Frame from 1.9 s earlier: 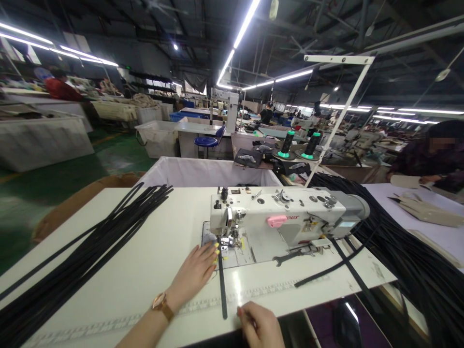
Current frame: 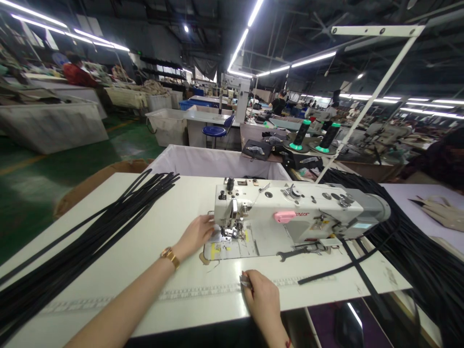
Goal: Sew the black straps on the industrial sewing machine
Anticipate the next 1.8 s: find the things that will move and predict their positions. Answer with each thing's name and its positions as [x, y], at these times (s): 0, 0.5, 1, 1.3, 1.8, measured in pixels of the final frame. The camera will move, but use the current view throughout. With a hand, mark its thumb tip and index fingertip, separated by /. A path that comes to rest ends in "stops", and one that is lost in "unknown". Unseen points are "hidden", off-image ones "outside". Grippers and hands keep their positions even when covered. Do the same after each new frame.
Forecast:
black strap: [217, 228] [208, 214] [199, 200] [192, 203] [189, 209]

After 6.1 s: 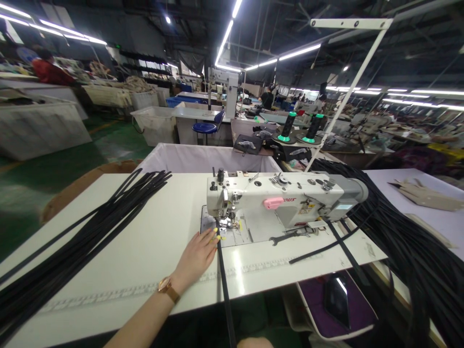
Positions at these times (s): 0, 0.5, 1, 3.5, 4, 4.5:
black strap: [225, 293] [224, 292] [220, 278] hidden hidden hidden

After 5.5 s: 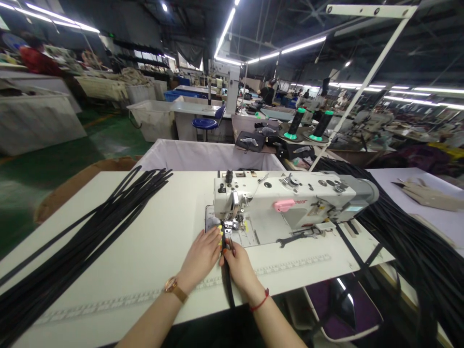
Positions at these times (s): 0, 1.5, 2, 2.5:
black strap: [227, 280] [229, 294] [226, 272] [226, 272]
thread snips: [232, 247] [236, 254] [245, 274] [217, 259]
right hand: [226, 251]/[222, 254] [229, 255]/[224, 247] [236, 271]/[237, 269] [214, 240]/[210, 246]

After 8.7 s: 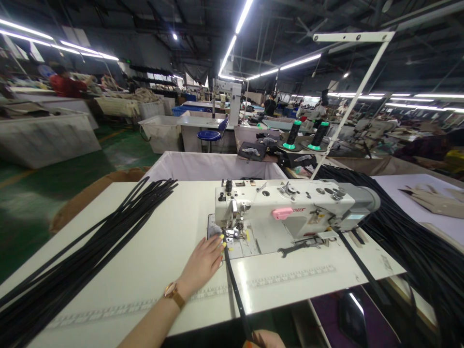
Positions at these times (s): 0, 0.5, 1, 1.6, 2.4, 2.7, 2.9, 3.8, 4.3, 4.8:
black strap: [237, 295] [236, 295] [228, 289] [225, 261] [224, 235] [224, 234] [224, 233] [224, 228] hidden hidden
left hand: [221, 256]/[226, 245] [220, 256]/[227, 246] [220, 256]/[226, 246] [220, 255]/[226, 244] [220, 254]/[227, 244] [220, 253]/[227, 244] [220, 254]/[226, 244] [224, 226]/[225, 223] unknown

